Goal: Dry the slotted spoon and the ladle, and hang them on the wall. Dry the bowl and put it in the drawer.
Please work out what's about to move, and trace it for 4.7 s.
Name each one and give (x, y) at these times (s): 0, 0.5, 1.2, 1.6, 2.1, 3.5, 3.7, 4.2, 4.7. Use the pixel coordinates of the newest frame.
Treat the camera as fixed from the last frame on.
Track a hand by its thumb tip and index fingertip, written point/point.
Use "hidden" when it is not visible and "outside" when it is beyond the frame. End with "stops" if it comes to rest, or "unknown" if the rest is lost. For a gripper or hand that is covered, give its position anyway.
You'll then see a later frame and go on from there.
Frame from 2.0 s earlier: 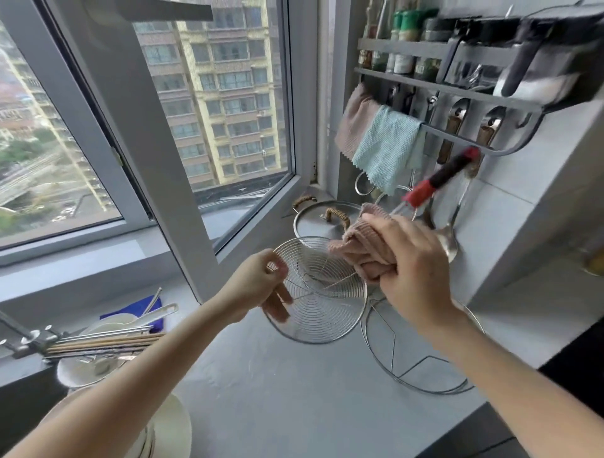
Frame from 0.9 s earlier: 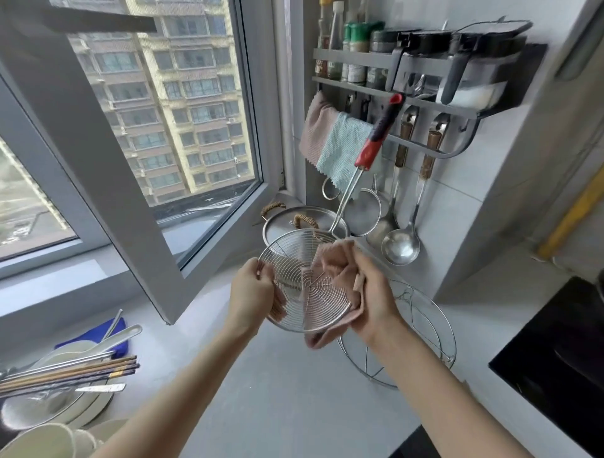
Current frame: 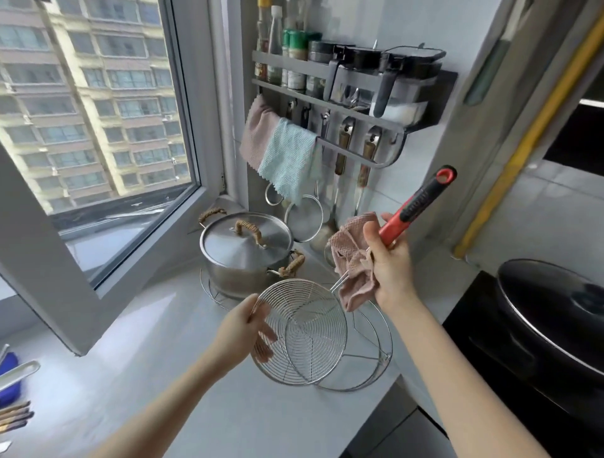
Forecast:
wire skimmer with red and black handle: (302, 329) (334, 328) (370, 276) (369, 275) (355, 283) hidden hidden hidden hidden
dusty pink dish cloth: (355, 259) (370, 261) (364, 213) (366, 213) (365, 227) (61, 422) (39, 451) outside outside
left hand: (267, 305)/(270, 312) (295, 302)/(295, 298) (304, 238)/(304, 231) (299, 238)/(298, 233) (292, 240)/(293, 236) outside outside outside outside
right hand: (365, 220)/(375, 218) (389, 227)/(385, 224) (370, 193)/(370, 188) (371, 191)/(373, 187) (363, 198)/(370, 199) (48, 390)/(25, 371) (20, 417)/(0, 393) (4, 434)/outside outside

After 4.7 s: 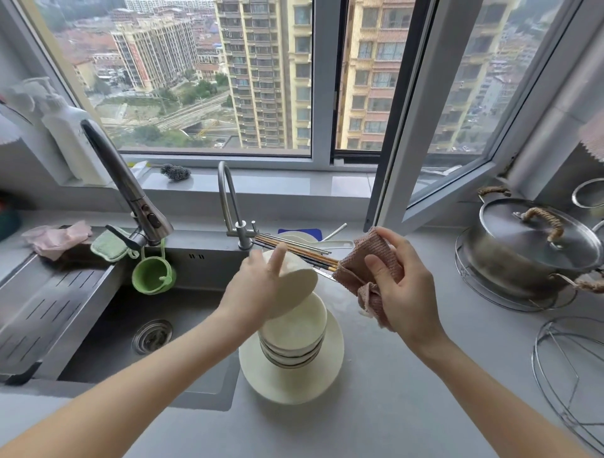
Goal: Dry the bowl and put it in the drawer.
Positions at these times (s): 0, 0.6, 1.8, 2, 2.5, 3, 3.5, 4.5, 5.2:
dusty pink dish cloth: (366, 276) (278, 332) (365, 370) (366, 376) (504, 269) (502, 214) (550, 269) outside hidden
cream ceramic bowl: (286, 281) (293, 302) (369, 306) (390, 315) (414, 272) (485, 269) (481, 249) outside hidden
left hand: (262, 283)/(277, 245) (280, 264)/(288, 278) (357, 264)/(373, 286) (381, 271)/(384, 290) (400, 276)/(419, 272) (450, 288)/(454, 285) (445, 258)/(458, 253) outside unknown
right hand: (368, 255)/(372, 230) (269, 330)/(246, 318) (352, 339)/(346, 296) (346, 335)/(337, 311) (500, 269)/(486, 237) (536, 204)/(498, 205) (525, 261)/(537, 249) outside unknown

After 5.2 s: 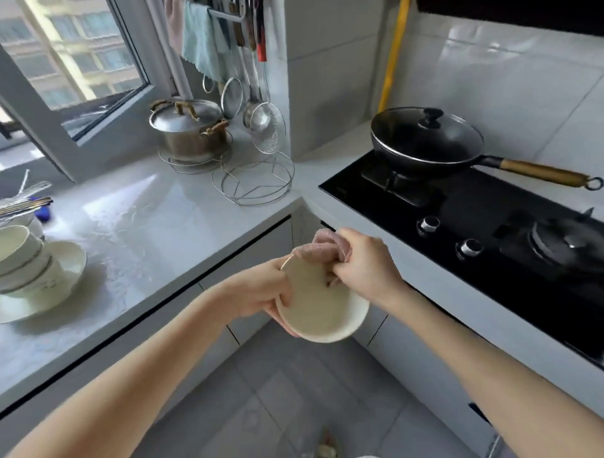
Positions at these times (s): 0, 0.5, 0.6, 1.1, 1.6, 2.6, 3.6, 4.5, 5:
dusty pink dish cloth: (326, 248) (514, 443) outside outside outside outside outside (38, 243) (33, 212)
cream ceramic bowl: (321, 297) (438, 390) (464, 387) outside outside outside hidden hidden hidden
left hand: (295, 303)/(326, 270) (402, 399)/(415, 361) (431, 408)/(444, 368) outside outside outside (430, 456)/(420, 438) outside outside
right hand: (336, 262)/(331, 254) (508, 405)/(478, 409) outside/(515, 453) outside outside outside outside/(433, 428) (44, 235)/(29, 225) (39, 204)/(24, 196)

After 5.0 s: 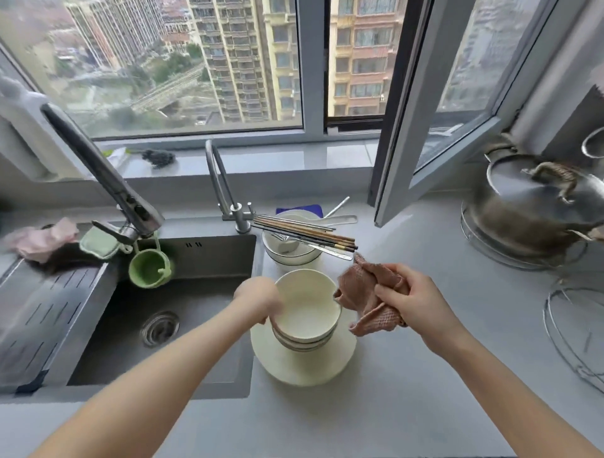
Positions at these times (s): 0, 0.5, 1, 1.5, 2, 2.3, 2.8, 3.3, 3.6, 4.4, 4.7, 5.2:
dusty pink dish cloth: (368, 297) (371, 284) (340, 271) (283, 306) (279, 284) (291, 251) (309, 274) (310, 257) (303, 253) (322, 260) (323, 280) (332, 282)
cream ceramic bowl: (306, 304) (305, 303) (294, 277) (277, 302) (278, 285) (272, 289) (259, 281) (272, 242) (271, 221) (281, 237) (293, 234) (294, 259)
left hand: (271, 302)/(272, 309) (279, 270)/(287, 267) (275, 269)/(295, 250) (283, 258)/(288, 273) (267, 234)/(285, 259) (273, 240)/(289, 259) (241, 242)/(259, 259) (248, 213)/(277, 221) (233, 193)/(259, 195) (251, 214)/(261, 203) (263, 227)/(274, 205) (265, 228)/(285, 223)
right hand: (377, 290)/(369, 272) (380, 278)/(373, 259) (349, 275)/(341, 252) (296, 313)/(302, 331) (297, 230)/(311, 203) (251, 294)/(253, 274) (300, 256)/(289, 260) (283, 194)/(295, 164) (282, 183)/(287, 192) (288, 236)/(293, 221) (307, 266)/(306, 241) (303, 246)/(307, 236)

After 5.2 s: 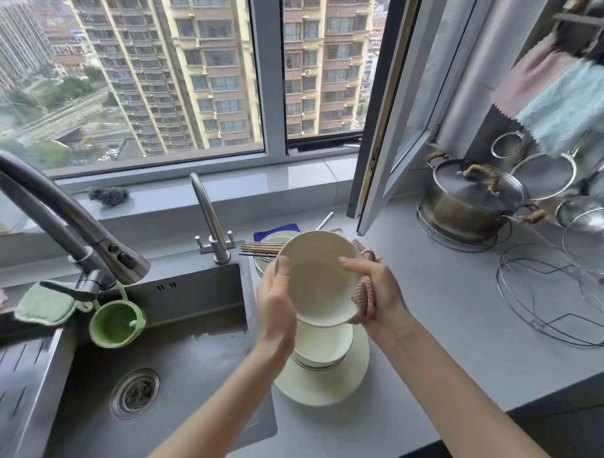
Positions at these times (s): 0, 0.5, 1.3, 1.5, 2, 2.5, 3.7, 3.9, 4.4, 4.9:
dusty pink dish cloth: (364, 293) (366, 309) (270, 325) (276, 336) (375, 427) outside hidden hidden hidden hidden
cream ceramic bowl: (321, 279) (318, 282) (277, 330) (273, 358) (317, 449) outside hidden hidden hidden hidden
left hand: (291, 253)/(310, 245) (301, 247)/(315, 251) (263, 277)/(296, 297) (281, 298)/(303, 324) (317, 364)/(329, 383) outside unknown
right hand: (329, 264)/(329, 254) (337, 291)/(319, 284) (265, 337)/(272, 300) (254, 365)/(248, 340) outside/(368, 447) outside unknown

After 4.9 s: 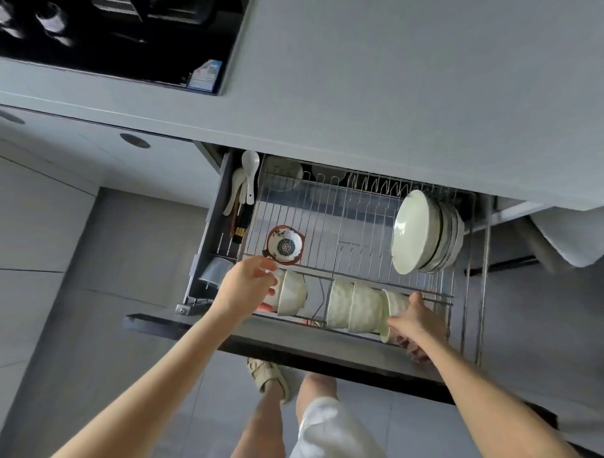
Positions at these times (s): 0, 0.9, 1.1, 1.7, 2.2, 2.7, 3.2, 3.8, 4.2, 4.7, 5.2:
dusty pink dish cloth: (420, 348) (296, 264) (118, 265) outside outside outside outside outside outside outside outside
cream ceramic bowl: (396, 316) (368, 317) (368, 317) hidden hidden hidden hidden hidden hidden hidden hidden
left hand: (268, 274)/(276, 265) (218, 265)/(218, 258) (61, 256)/(91, 244) outside outside outside outside outside outside outside outside
right hand: (387, 318)/(410, 306) (277, 240)/(294, 231) (85, 239)/(102, 216) outside outside outside outside outside outside outside outside

